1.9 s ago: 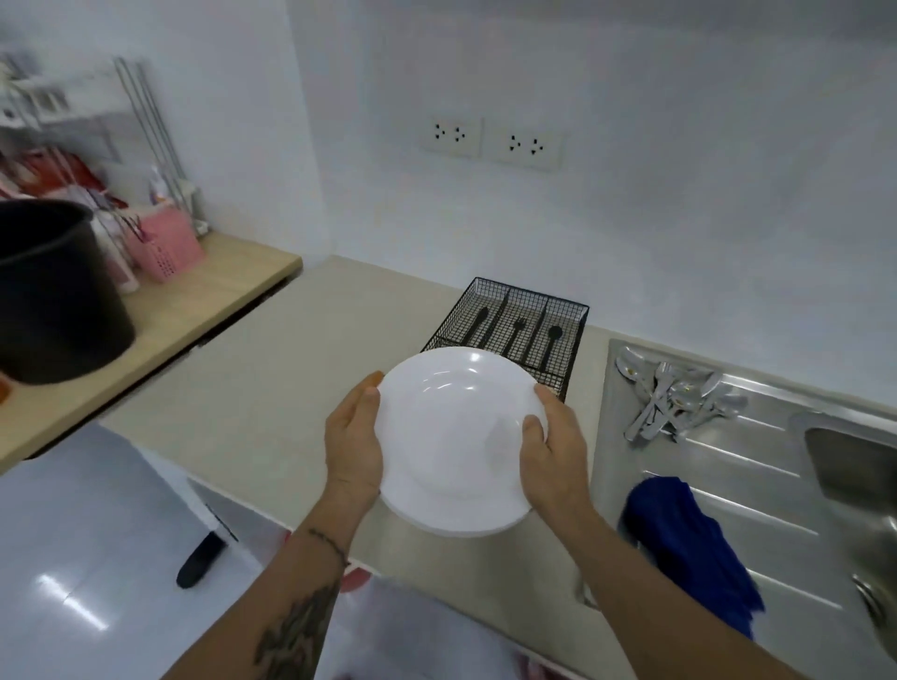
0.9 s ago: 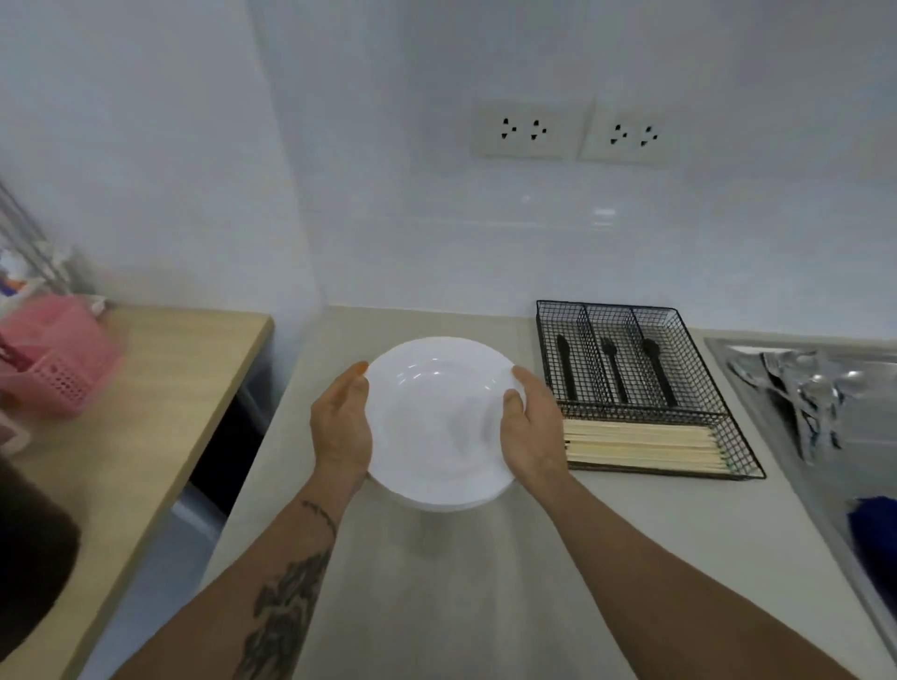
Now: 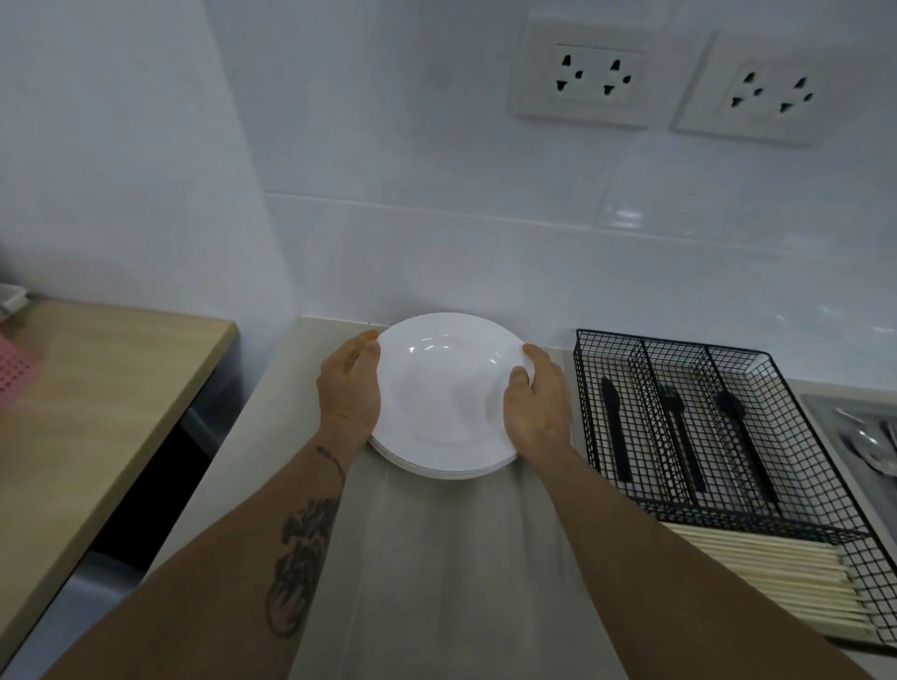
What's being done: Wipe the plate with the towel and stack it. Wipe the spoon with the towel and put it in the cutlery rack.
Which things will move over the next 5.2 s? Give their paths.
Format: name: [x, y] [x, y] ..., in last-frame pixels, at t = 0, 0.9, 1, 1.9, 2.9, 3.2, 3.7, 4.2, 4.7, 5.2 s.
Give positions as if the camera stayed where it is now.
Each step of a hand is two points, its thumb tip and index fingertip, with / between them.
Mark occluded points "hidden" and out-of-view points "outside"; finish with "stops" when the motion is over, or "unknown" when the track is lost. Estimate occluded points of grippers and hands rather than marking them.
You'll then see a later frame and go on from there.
left hand: [373, 340]/[384, 337] [449, 405]/[461, 368] [512, 444]/[521, 402] outside outside outside outside outside outside outside
right hand: [523, 365]/[530, 342] [655, 483]/[648, 433] [751, 558]/[733, 500] outside outside outside outside outside outside outside

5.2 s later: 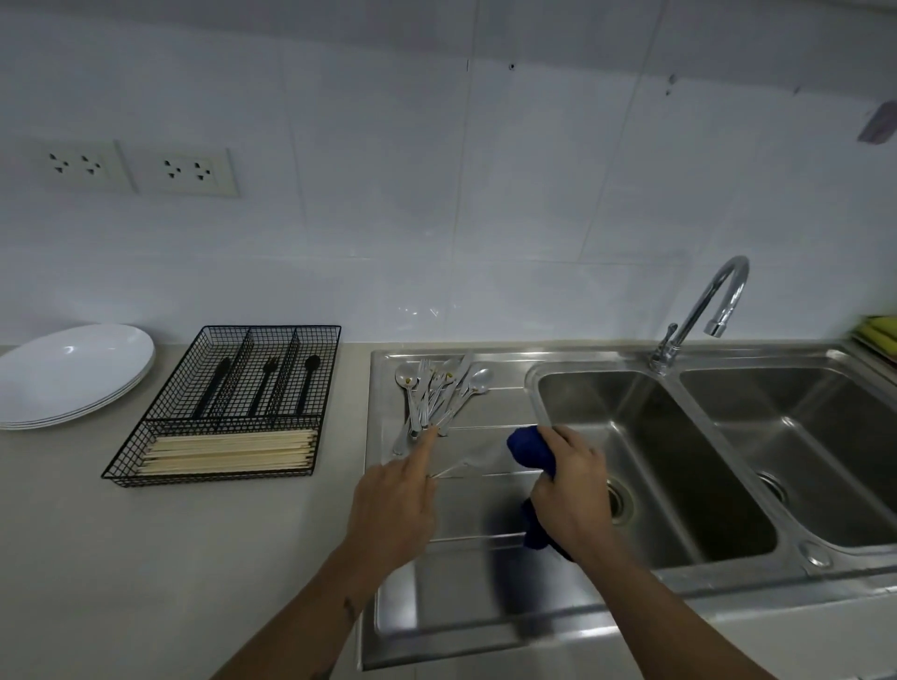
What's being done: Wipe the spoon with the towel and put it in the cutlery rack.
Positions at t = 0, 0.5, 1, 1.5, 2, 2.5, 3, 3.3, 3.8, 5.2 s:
blue towel: [533, 460] [490, 472] [508, 450] [489, 469] [475, 442] [478, 447] [494, 447] [476, 462] [492, 432] [448, 435]
metal spoon: [448, 471] [449, 480] [456, 473] [455, 477] [442, 454] [431, 487] [459, 461] [437, 428] [451, 431] [351, 407]
left hand: [434, 474]/[434, 416] [436, 476]/[442, 419] [437, 472]/[443, 415] [444, 478]/[452, 422] [434, 453]/[441, 399] [460, 446]/[464, 415] [461, 439]/[457, 424] [432, 423]/[421, 403] [440, 421]/[448, 419] [319, 396]/[335, 401]
right hand: [555, 483]/[536, 433] [511, 513]/[489, 449] [537, 464]/[513, 414] [510, 495]/[487, 437] [488, 498]/[473, 419] [496, 472]/[471, 422] [507, 469]/[496, 419] [483, 496]/[477, 431] [492, 493]/[485, 417] [474, 482]/[453, 419]

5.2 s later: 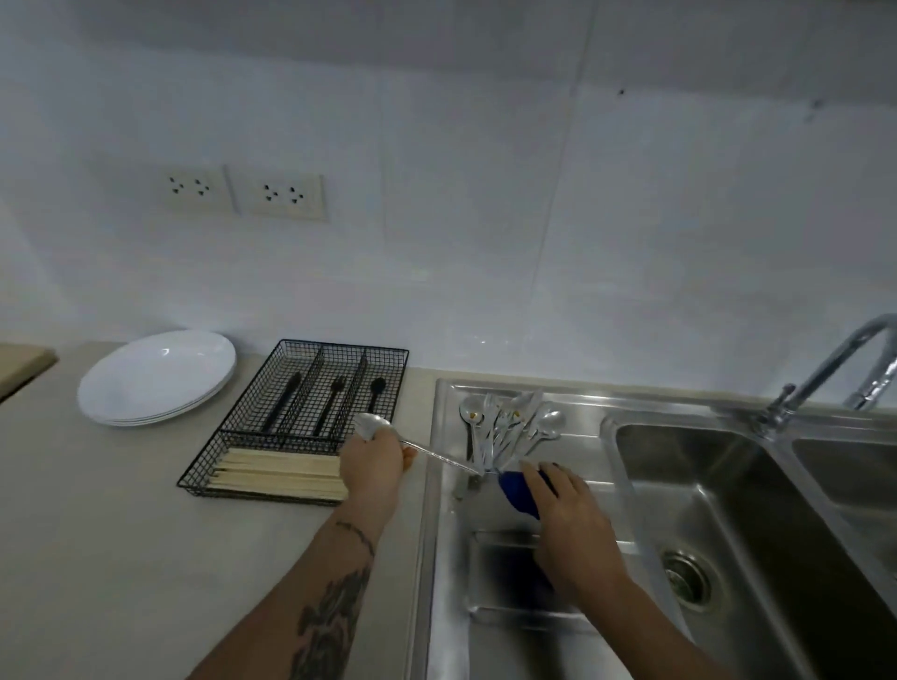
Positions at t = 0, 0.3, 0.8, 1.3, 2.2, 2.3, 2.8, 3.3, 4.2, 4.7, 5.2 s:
blue towel: [519, 492] [510, 473] [517, 473] [525, 475] [530, 461] [527, 457] [532, 482] [553, 482] [564, 497] [580, 506] [544, 515]
metal spoon: [416, 447] [374, 397] [372, 400] [376, 411] stops
metal spoon: [474, 430] [474, 430] [474, 430] [479, 431] [476, 460] [483, 472] [495, 487] [519, 491] [531, 509] [519, 564] [516, 463]
left hand: [385, 431]/[401, 438] [354, 368]/[363, 388] [374, 368]/[369, 380] [480, 423]/[467, 407] [446, 472]/[454, 467] [454, 470]/[463, 460] [481, 479]/[482, 444] [508, 480]/[513, 466] [525, 503]/[537, 480] [540, 533]/[550, 479] [521, 478]/[503, 449]
right hand: [545, 552]/[525, 474] [538, 518]/[515, 451] [544, 506]/[525, 453] [550, 509]/[533, 453] [553, 494]/[535, 437] [550, 489]/[532, 434] [551, 552]/[531, 478] [573, 550]/[557, 472] [590, 559]/[567, 485] [603, 543]/[583, 475] [554, 576]/[557, 481]

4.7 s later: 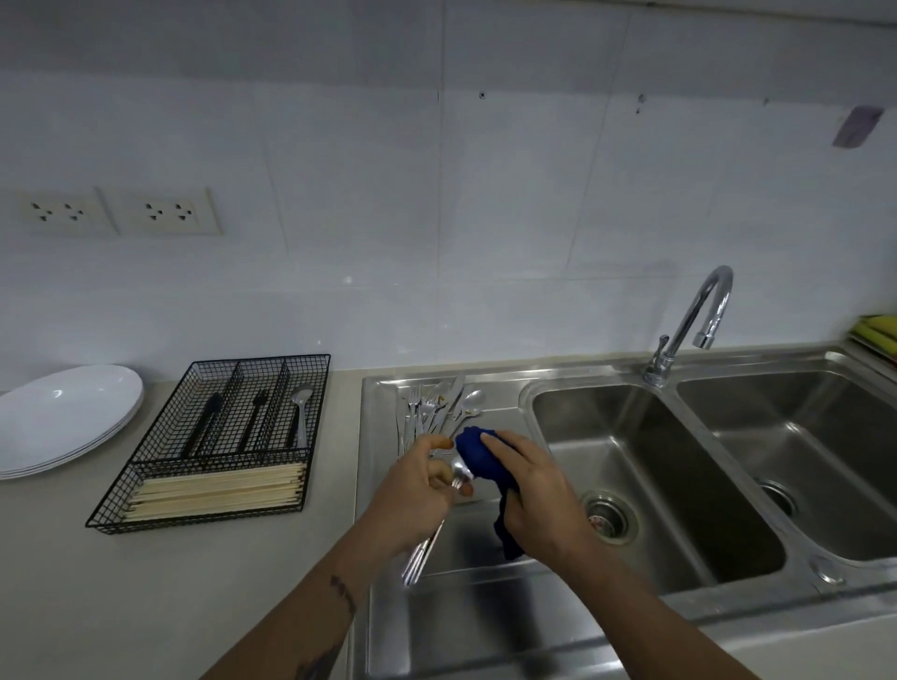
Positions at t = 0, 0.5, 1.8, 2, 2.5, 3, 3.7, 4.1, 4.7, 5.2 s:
blue towel: [486, 461] [456, 475] [457, 464] [448, 476] [428, 452] [476, 452] [489, 458] [491, 469] [498, 482] [509, 473]
metal spoon: [436, 522] [425, 434] [406, 447] [396, 458] [372, 442] [300, 393] [309, 405] stops
metal spoon: [465, 411] [465, 411] [465, 411] [465, 411] [465, 411] [465, 411] [465, 411] [459, 421] [471, 441] [453, 480]
left hand: [454, 491]/[458, 443] [432, 446]/[414, 424] [395, 433]/[395, 441] [385, 443]/[386, 453] [355, 428]/[364, 439] [300, 351]/[301, 385] [450, 435]/[452, 428] [447, 442]/[443, 432] [465, 458]/[448, 449] [444, 491]/[441, 484]
right hand: [509, 489]/[486, 434] [470, 526]/[463, 443] [458, 522]/[436, 447] [465, 532]/[434, 452] [441, 489]/[421, 436] [489, 483]/[472, 442] [499, 501]/[490, 450] [489, 511]/[482, 459] [505, 515]/[485, 461] [520, 503]/[509, 449]

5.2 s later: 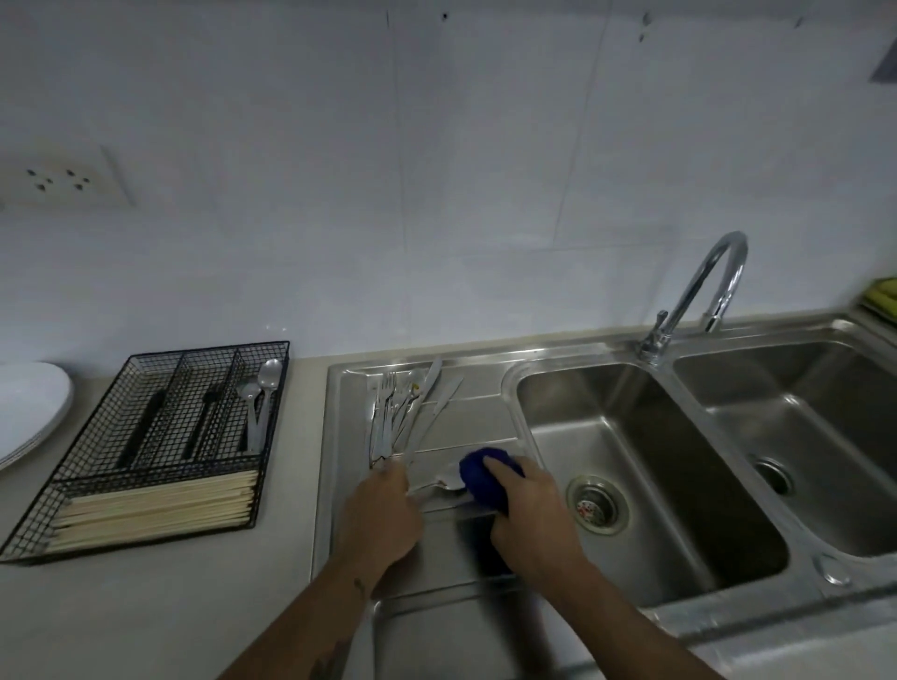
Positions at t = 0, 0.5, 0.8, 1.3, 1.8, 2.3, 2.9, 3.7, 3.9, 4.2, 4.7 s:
blue towel: [486, 480] [450, 492] [490, 461] [437, 491] [435, 490] [451, 469] [448, 479] [440, 483] [432, 489] [422, 495] [413, 468]
metal spoon: [425, 487] [401, 501] [408, 495] [393, 508] [374, 544] [410, 493] [397, 461] [384, 461] [386, 464] [380, 462] [330, 441]
left hand: [414, 499]/[411, 491] [393, 508]/[394, 504] [387, 497]/[394, 500] [399, 522]/[398, 536] [407, 495]/[422, 504] [405, 491]/[405, 480] [388, 462]/[396, 455] [369, 449]/[367, 447] [373, 454]/[373, 452] [383, 466]/[385, 460] [306, 429]/[318, 434]
right hand: [498, 513]/[487, 451] [467, 531]/[444, 472] [504, 506]/[493, 441] [465, 546]/[437, 479] [457, 531]/[431, 469] [473, 492]/[463, 432] [460, 521]/[446, 458] [459, 541]/[444, 459] [452, 548]/[433, 466] [438, 555]/[420, 474] [433, 516]/[419, 449]

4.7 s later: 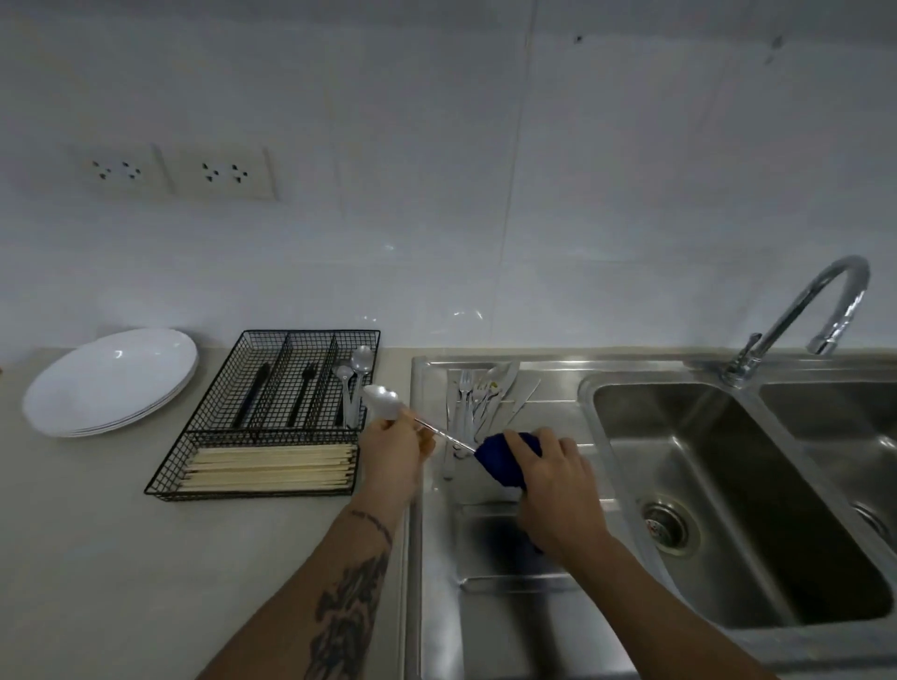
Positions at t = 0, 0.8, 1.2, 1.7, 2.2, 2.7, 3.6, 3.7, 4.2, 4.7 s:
blue towel: [505, 460] [514, 446] [542, 449] [554, 455] [557, 457] [567, 458] [559, 445] [570, 446] [569, 458] [562, 462]
metal spoon: [428, 425] [357, 383] stops
metal spoon: [485, 394] [485, 394] [485, 394] [485, 394] [486, 400] [493, 408] [510, 444] [514, 448] [515, 452] [510, 459]
left hand: [407, 411]/[419, 417] [355, 385]/[356, 384] [477, 398]/[484, 406] [491, 410]/[482, 394] [495, 413]/[486, 389] [501, 426]/[496, 401] [508, 458]/[526, 451] [508, 461]/[526, 458] [507, 465]/[526, 469] [500, 473]/[516, 479]
right hand: [522, 507]/[511, 442] [523, 459]/[517, 411] [552, 468]/[546, 420] [566, 468]/[557, 420] [569, 469]/[559, 423] [581, 471]/[568, 424] [580, 509]/[564, 434] [596, 502]/[584, 428] [587, 525]/[575, 443] [576, 524]/[567, 443]

